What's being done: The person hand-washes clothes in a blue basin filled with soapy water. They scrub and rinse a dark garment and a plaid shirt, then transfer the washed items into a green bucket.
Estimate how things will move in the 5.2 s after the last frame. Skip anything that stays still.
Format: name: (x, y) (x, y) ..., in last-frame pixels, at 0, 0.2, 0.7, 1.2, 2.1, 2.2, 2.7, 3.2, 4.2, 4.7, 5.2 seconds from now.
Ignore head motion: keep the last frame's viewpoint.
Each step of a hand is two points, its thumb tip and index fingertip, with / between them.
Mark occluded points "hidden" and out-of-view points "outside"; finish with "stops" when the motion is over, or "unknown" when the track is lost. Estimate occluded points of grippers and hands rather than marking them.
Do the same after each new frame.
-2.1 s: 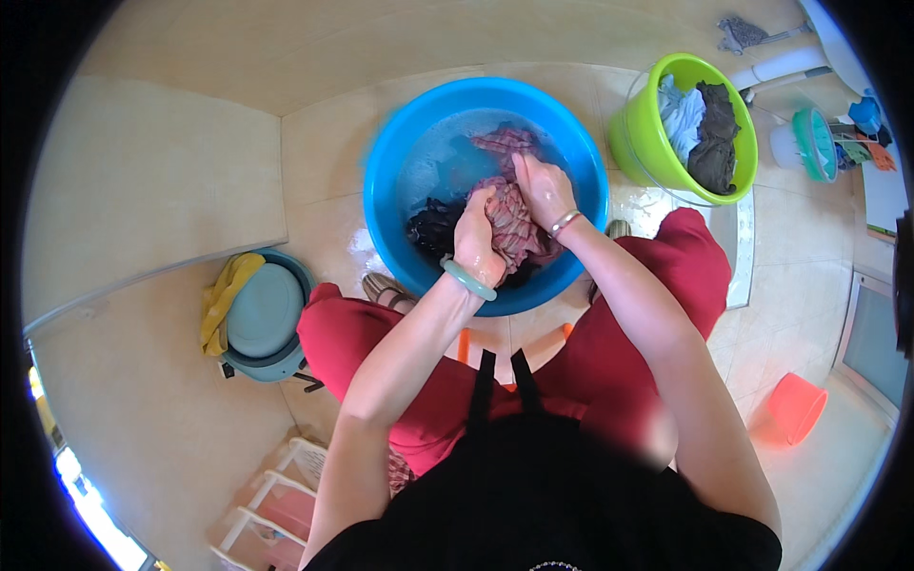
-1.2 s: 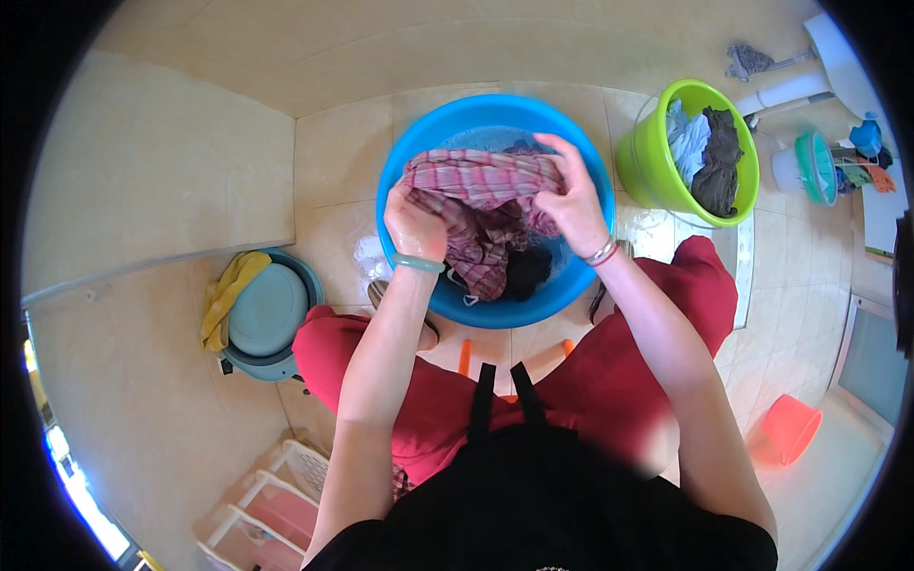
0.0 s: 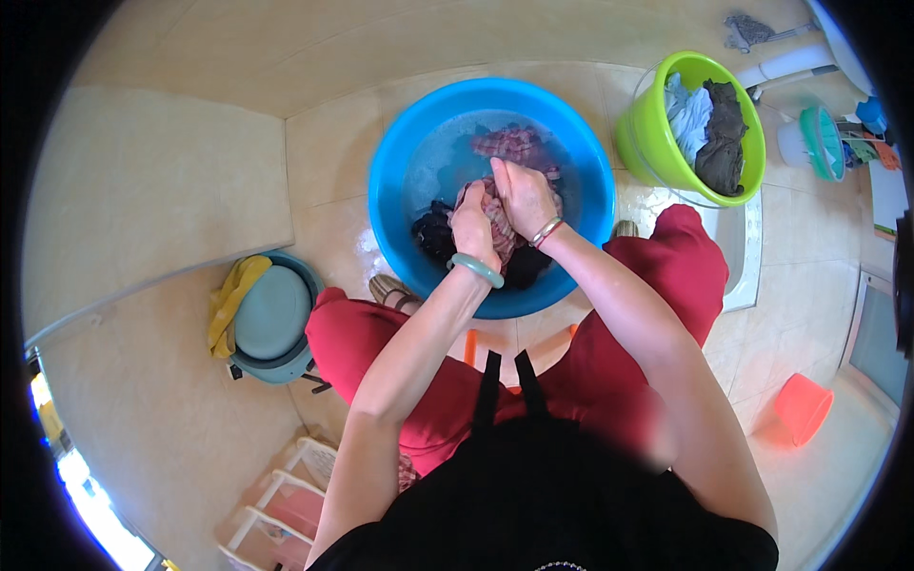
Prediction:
pink plaid garment: (504, 193) (512, 179) (506, 186) (499, 206) (493, 184) (491, 186) (497, 191) (500, 194) (502, 196) (495, 183) (499, 167)
left hand: (470, 183)/(483, 189) (462, 183)/(474, 189) (471, 187)/(489, 186) (493, 194)/(490, 189) (442, 154)/(442, 140) (447, 149)/(445, 136) (471, 172)/(477, 181) (481, 179)/(487, 191) (483, 170)/(494, 182) (451, 156)/(470, 146) (462, 162)/(473, 174)
right hand: (485, 173)/(494, 184) (471, 188)/(481, 198) (476, 181)/(485, 189) (504, 165)/(516, 178) (460, 249)/(429, 236) (447, 268)/(427, 251) (490, 157)/(497, 172) (498, 152)/(506, 167) (508, 153)/(511, 169) (484, 225)/(449, 195) (468, 181)/(479, 187)

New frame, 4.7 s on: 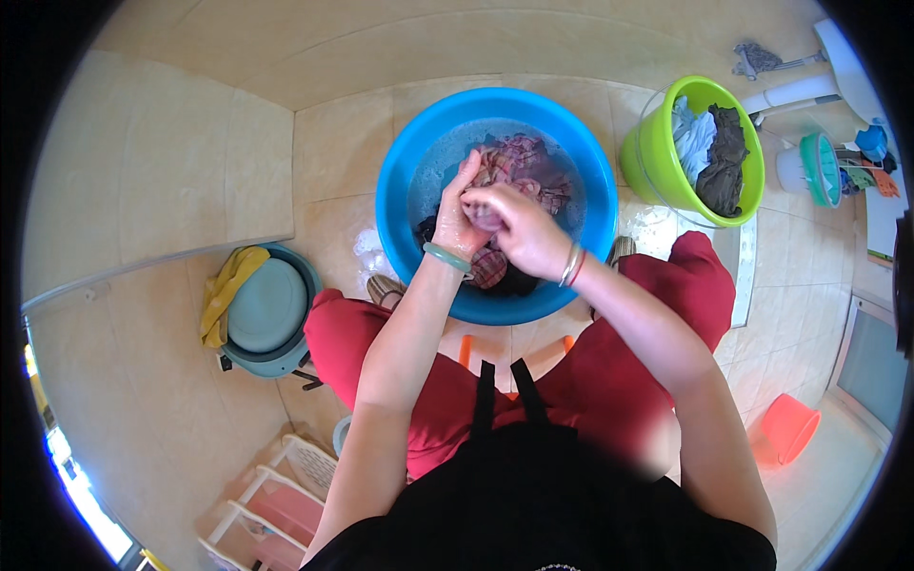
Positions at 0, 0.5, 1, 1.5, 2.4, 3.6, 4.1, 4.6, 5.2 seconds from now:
pink plaid garment: (511, 188) (515, 173) (516, 176) (504, 201) (530, 221) (524, 231) (521, 228) (502, 200) (506, 197)
left hand: (471, 158)/(488, 151) (479, 165)/(489, 178) (481, 180)/(489, 191) (473, 177)/(483, 189) (487, 197)/(469, 141) (500, 185)/(518, 185) (499, 171)/(518, 182) (471, 159)/(485, 147) (450, 196)/(474, 188)
right hand: (497, 229)/(467, 196) (485, 184)/(495, 191) (487, 181)/(496, 183) (493, 179)/(499, 182) (576, 186)/(580, 194) (504, 169)/(513, 186) (528, 150)/(538, 159) (527, 206)/(542, 143) (565, 168)/(560, 139)

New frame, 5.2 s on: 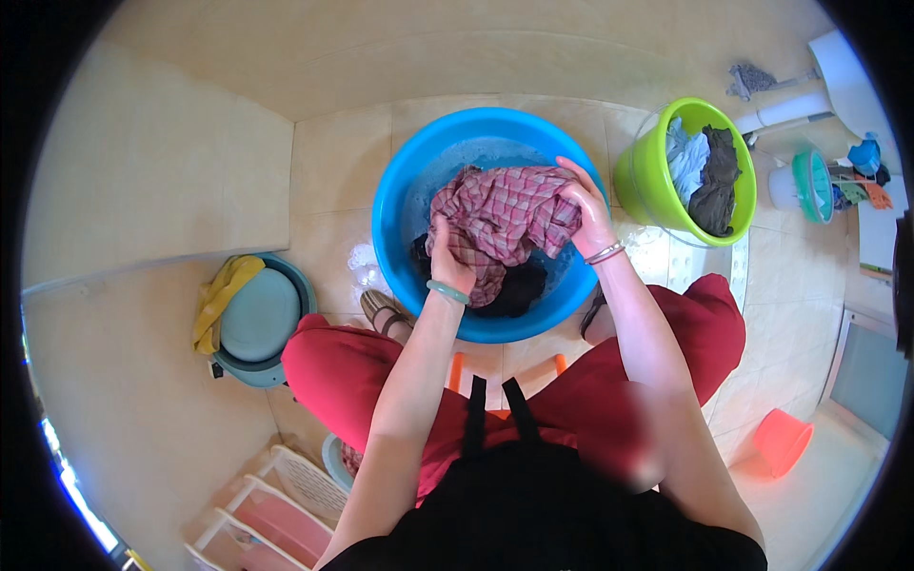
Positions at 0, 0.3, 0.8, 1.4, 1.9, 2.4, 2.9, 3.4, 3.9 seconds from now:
pink plaid garment: (500, 217) (488, 218) (488, 233) (484, 225) (500, 232) (491, 224) (505, 247) stops
left hand: (445, 215)/(468, 207) (461, 207)/(494, 193) (494, 233)/(510, 237) (482, 233)/(502, 226) (529, 249)/(517, 236) (442, 214)/(442, 195) (471, 206)/(491, 224) (466, 221)/(475, 230) (463, 227)/(466, 247)
right hand: (559, 189)/(554, 160) (463, 286)/(450, 264) (516, 213)/(520, 226) (488, 237)/(492, 248) (531, 232)/(533, 188) (538, 215)/(539, 175) (452, 299)/(457, 285) (451, 280)/(469, 287) (460, 274)/(468, 276)

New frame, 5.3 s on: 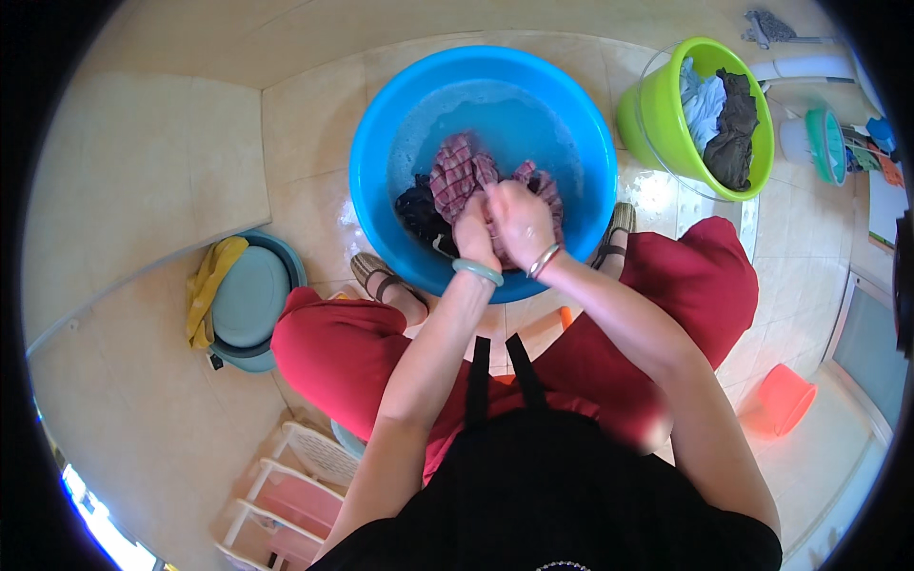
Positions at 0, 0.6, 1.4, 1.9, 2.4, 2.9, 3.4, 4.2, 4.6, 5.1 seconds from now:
pink plaid garment: (486, 193) (489, 198) (463, 187) (473, 181) (477, 181) (466, 188) (484, 191) (487, 187) (482, 181) (482, 190)
left hand: (477, 194)/(492, 196) (496, 204)/(473, 182) (430, 167)/(457, 148) (464, 175)/(477, 165) (465, 185)/(483, 188) (414, 156)/(395, 146) (453, 162)/(474, 153) (463, 180)/(477, 185) (464, 185)/(476, 190) (470, 185)/(482, 190)
right hand: (488, 201)/(491, 198) (513, 182)/(506, 185) (488, 207)/(470, 198) (447, 215)/(459, 215) (462, 202)/(468, 205) (519, 189)/(529, 168) (442, 275)/(437, 258) (441, 238)/(449, 242) (480, 193)/(488, 200) (490, 179)/(495, 191)

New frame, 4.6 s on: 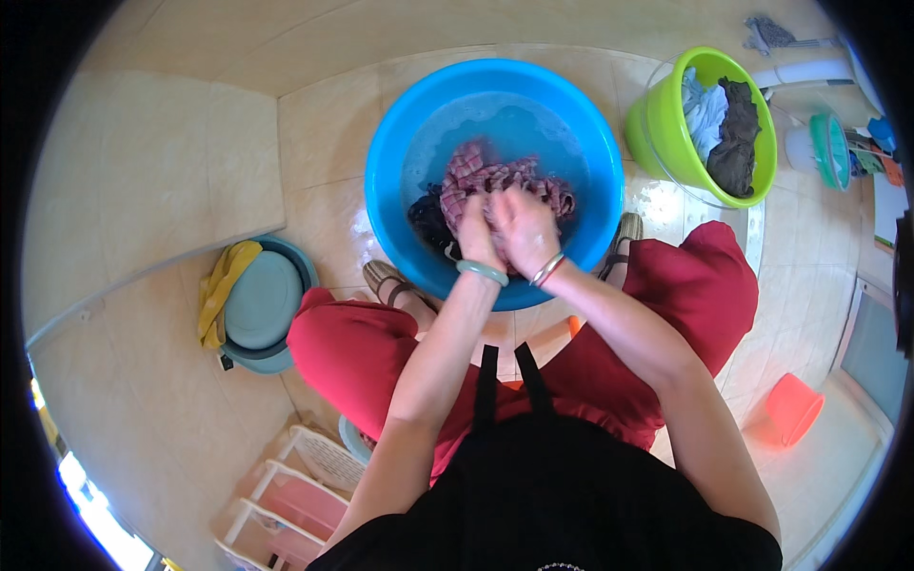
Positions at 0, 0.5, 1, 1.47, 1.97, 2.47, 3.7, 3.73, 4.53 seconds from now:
pink plaid garment: (497, 190) (497, 198) (507, 203) (502, 184) (491, 184) (501, 192) (511, 162) (510, 165) (506, 212)
left hand: (480, 194)/(491, 198) (485, 193)/(497, 199) (487, 179)/(508, 171) (472, 173)/(488, 179) (488, 183)/(499, 182) (495, 160)/(488, 131) (463, 146)/(482, 138) (465, 148)/(482, 141) (486, 171)/(474, 154)
right hand: (494, 201)/(502, 208) (504, 188)/(509, 199) (545, 162)/(541, 173) (478, 186)/(489, 196) (491, 177)/(505, 186) (510, 160)/(507, 143) (452, 155)/(467, 156) (457, 151)/(471, 155) (507, 200)/(506, 187)

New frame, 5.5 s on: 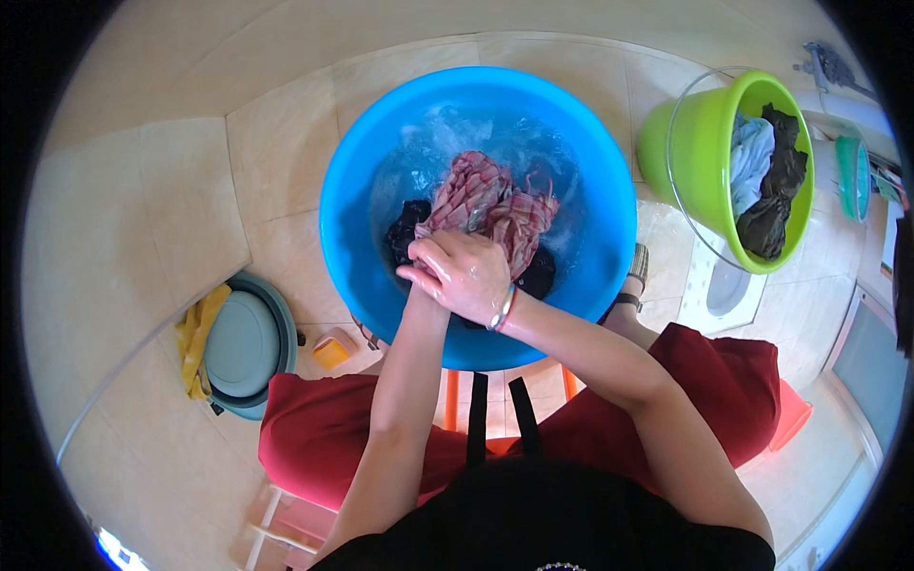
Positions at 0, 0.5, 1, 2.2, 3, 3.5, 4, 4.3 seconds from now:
pink plaid garment: (488, 211) (479, 216) (472, 205) (477, 244) (481, 243) (475, 267) (490, 209) (467, 176)
left hand: (440, 193)/(460, 174) (401, 202)/(419, 196) (459, 252)/(477, 250) (429, 272)/(467, 253) (483, 256)/(500, 244) (433, 269)/(483, 244) (430, 204)/(387, 172) (475, 200)/(453, 158)
right hand: (411, 266)/(424, 253) (517, 173)/(551, 139) (508, 192)/(523, 198) (532, 230)/(533, 217) (544, 291)/(546, 255) (533, 308)/(531, 251) (598, 219)/(576, 183) (486, 192)/(482, 157)

